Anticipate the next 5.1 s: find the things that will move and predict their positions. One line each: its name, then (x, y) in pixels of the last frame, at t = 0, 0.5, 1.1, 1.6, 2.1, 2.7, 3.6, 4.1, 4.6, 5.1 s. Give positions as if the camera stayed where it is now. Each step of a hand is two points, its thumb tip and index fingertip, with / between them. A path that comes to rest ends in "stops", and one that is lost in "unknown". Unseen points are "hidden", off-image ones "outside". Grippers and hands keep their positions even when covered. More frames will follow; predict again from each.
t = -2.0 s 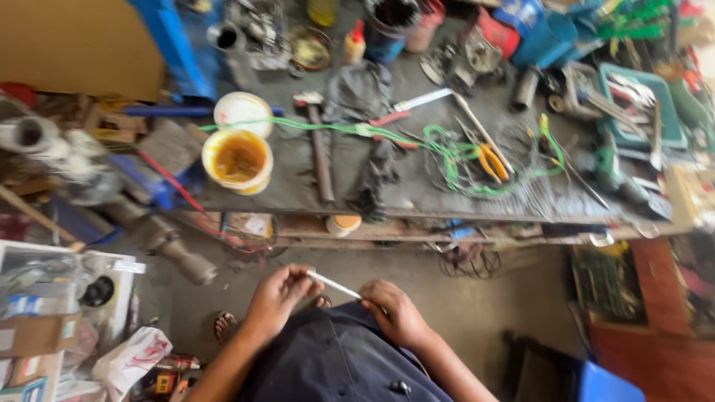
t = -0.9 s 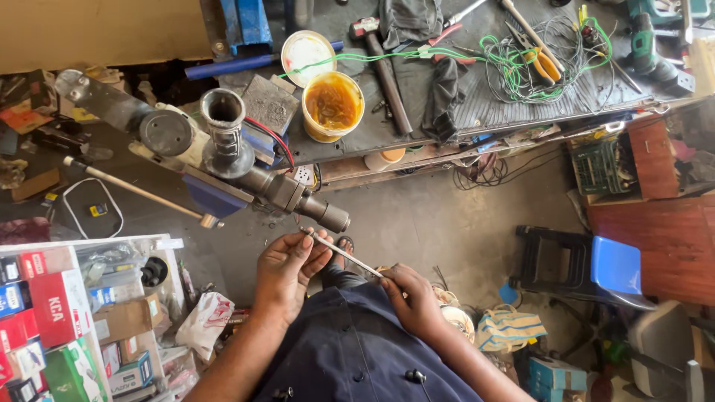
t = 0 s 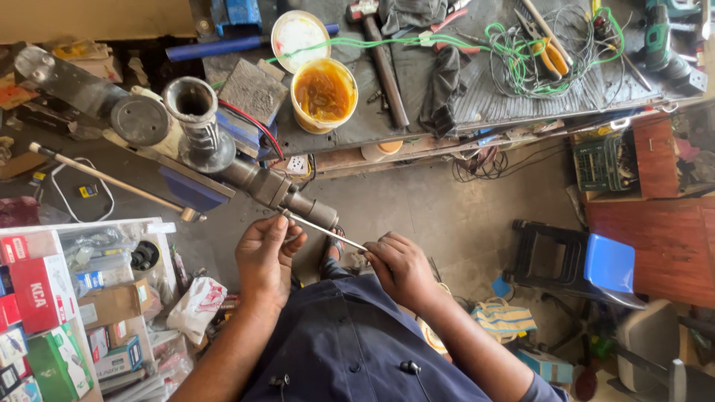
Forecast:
long silver hex key: (330, 233) (324, 233) (335, 237) (333, 234) (337, 237) (333, 236) (330, 247) (463, 194) (429, 211) (423, 211)
left hand: (279, 223)/(282, 221) (342, 245)/(358, 238) (340, 235)/(355, 244) (344, 237)/(364, 239) (346, 238)/(365, 243) (338, 235)/(356, 240) (361, 253)/(371, 248) (409, 160)/(413, 138) (380, 94)/(379, 90) (383, 251)/(389, 241)
right hand: (369, 257)/(367, 250) (369, 250)/(362, 257) (387, 246)/(384, 257) (379, 250)/(371, 280) (390, 239)/(376, 265) (378, 281)/(383, 259) (379, 267)/(374, 276) (452, 223)/(439, 220) (447, 228)/(436, 227) (446, 224)/(435, 223)

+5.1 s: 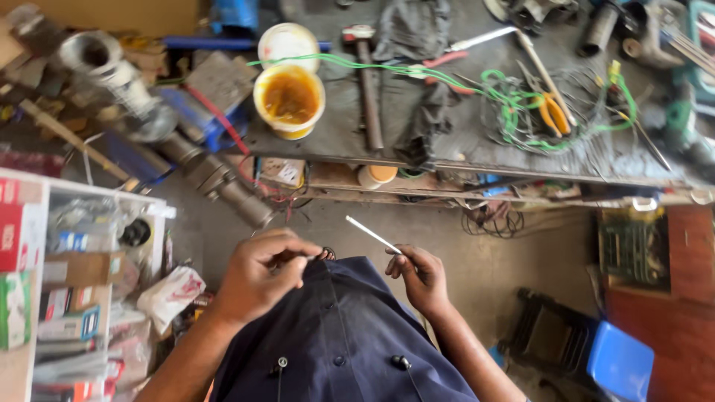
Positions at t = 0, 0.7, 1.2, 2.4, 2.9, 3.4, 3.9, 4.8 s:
long silver hex key: (377, 237) (276, 260) (251, 274) (249, 258) (254, 238) (271, 240) (261, 233) (279, 240)
small socket-head bolt: (314, 257) (231, 248) (209, 250) (222, 224) (226, 209) hidden hidden hidden
left hand: (302, 260)/(311, 252) (213, 240)/(227, 244) (201, 237)/(209, 242) (218, 220)/(225, 221) (221, 211)/(226, 208) (245, 188)/(246, 186) (275, 212)/(289, 202) (280, 229)/(289, 231)
right hand: (397, 256)/(387, 253) (314, 276)/(309, 265) (283, 299)/(280, 287) (270, 291)/(274, 281) (274, 268)/(278, 259) (276, 253)/(279, 246) (278, 246)/(272, 260) (301, 260)/(310, 258)

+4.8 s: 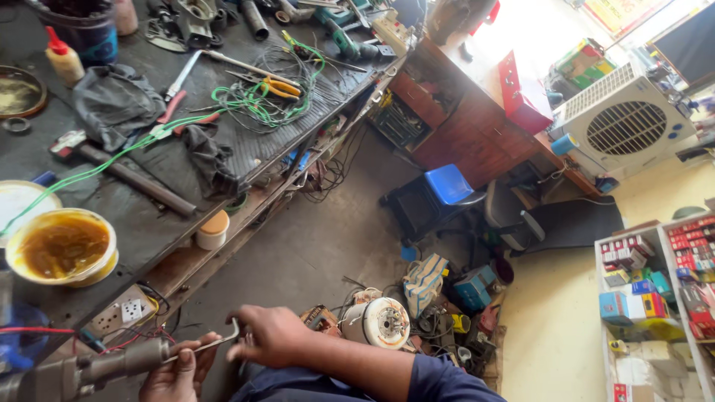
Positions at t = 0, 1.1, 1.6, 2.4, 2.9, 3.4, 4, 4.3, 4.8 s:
long silver hex key: (197, 349) hidden (196, 349) (189, 357) (191, 333) (184, 353) (184, 351) (192, 347) (189, 345)
left hand: (188, 342)/(196, 335) (178, 299)/(185, 283) (174, 323)/(187, 303) (158, 352)/(168, 351) (190, 327)/(195, 314) (192, 343)/(198, 337) (191, 341)/(189, 338) (186, 342)/(186, 336) (185, 337)/(188, 332)
right hand: (231, 337)/(236, 331) (240, 329)/(231, 322) (240, 356)/(234, 333) (229, 356)/(228, 324) (224, 319)/(247, 343) (236, 352)/(254, 336) (225, 332)/(246, 334) (220, 337)/(232, 328) (234, 355)/(238, 342)

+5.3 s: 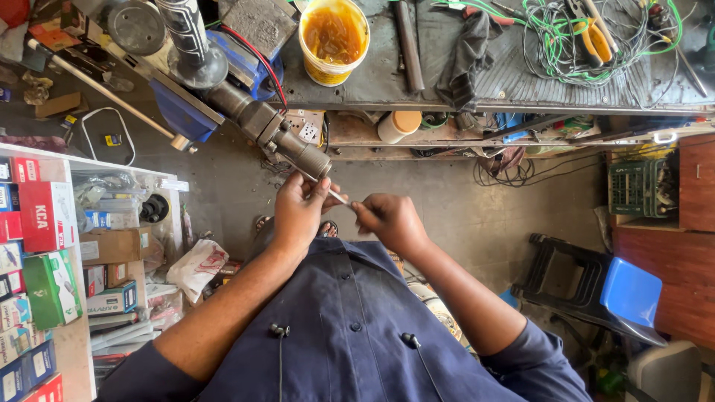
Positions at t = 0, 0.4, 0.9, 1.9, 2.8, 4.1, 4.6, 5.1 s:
long silver hex key: (318, 184) (321, 187) (331, 180) (318, 186) (322, 190) (365, 190) (451, 171) (390, 61)
left hand: (328, 177)/(328, 175) (323, 180)/(323, 177) (340, 187)/(349, 175) (332, 182)/(337, 188) (327, 181)/(331, 186) (267, 146)/(284, 120) (281, 164)/(286, 163) (280, 192)/(285, 183)
right hand: (351, 206)/(362, 213) (343, 224)/(351, 201) (342, 204)/(341, 202) (341, 220)/(356, 198) (353, 207)/(338, 224) (385, 222)/(370, 229) (418, 159)/(400, 154) (403, 69)/(406, 54)

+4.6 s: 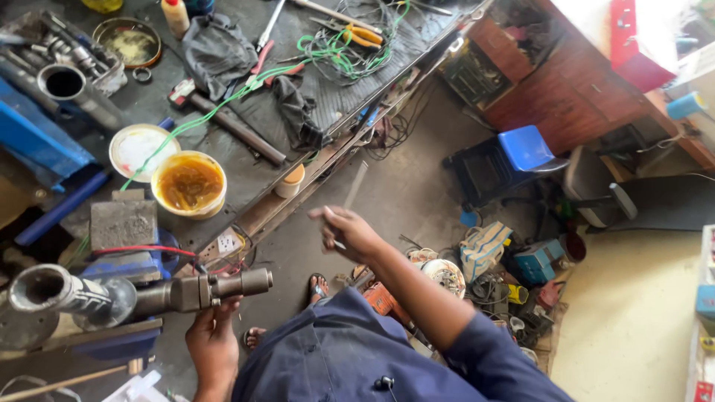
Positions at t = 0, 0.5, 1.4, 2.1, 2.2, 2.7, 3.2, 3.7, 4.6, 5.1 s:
long silver hex key: (351, 195) (243, 160) (291, 228) (312, 300) (309, 296) (283, 309) (291, 304) (262, 277) (245, 286) (261, 277)
small socket-head bolt: hidden hidden hidden (266, 305) (263, 308) (241, 325) (252, 328) (219, 285) (202, 294) (198, 292)
left hand: (229, 299)/(231, 293) (247, 318)/(244, 307) (297, 248)/(304, 240) (268, 306)/(275, 289) (259, 320)/(264, 305) (236, 332)/(241, 317) (255, 328)/(255, 319) (222, 289)/(222, 274) (232, 296)/(237, 273) (267, 281)/(263, 277)
right hand: (324, 207)/(308, 213) (258, 157)/(250, 146) (308, 241)/(306, 232) (336, 307)/(336, 295) (330, 308)/(331, 297) (313, 307)/(300, 299) (318, 292)/(307, 287) (292, 275)/(277, 272) (276, 283)/(269, 280) (304, 281)/(291, 265)

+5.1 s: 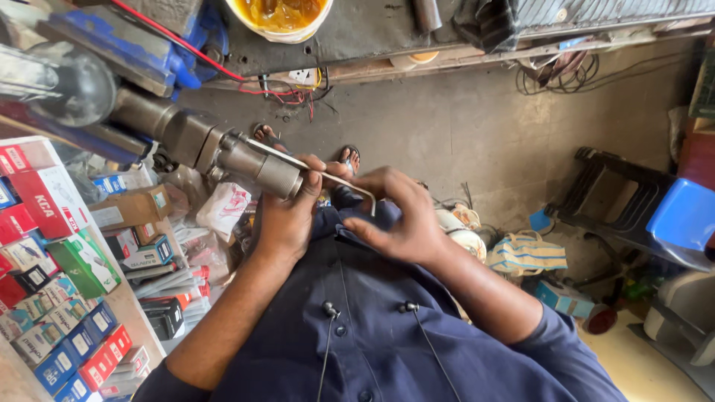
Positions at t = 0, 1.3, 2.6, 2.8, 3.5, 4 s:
left hand: (317, 175)/(317, 166) (308, 162)/(314, 157) (308, 163)/(307, 154) (308, 162)/(307, 153) (306, 163)/(301, 149) (306, 163)/(300, 148)
right hand: (352, 216)/(352, 186) (371, 173)/(361, 191) (373, 171)/(356, 202) (352, 205)/(368, 182) (351, 209)/(367, 192) (350, 197)/(367, 189)

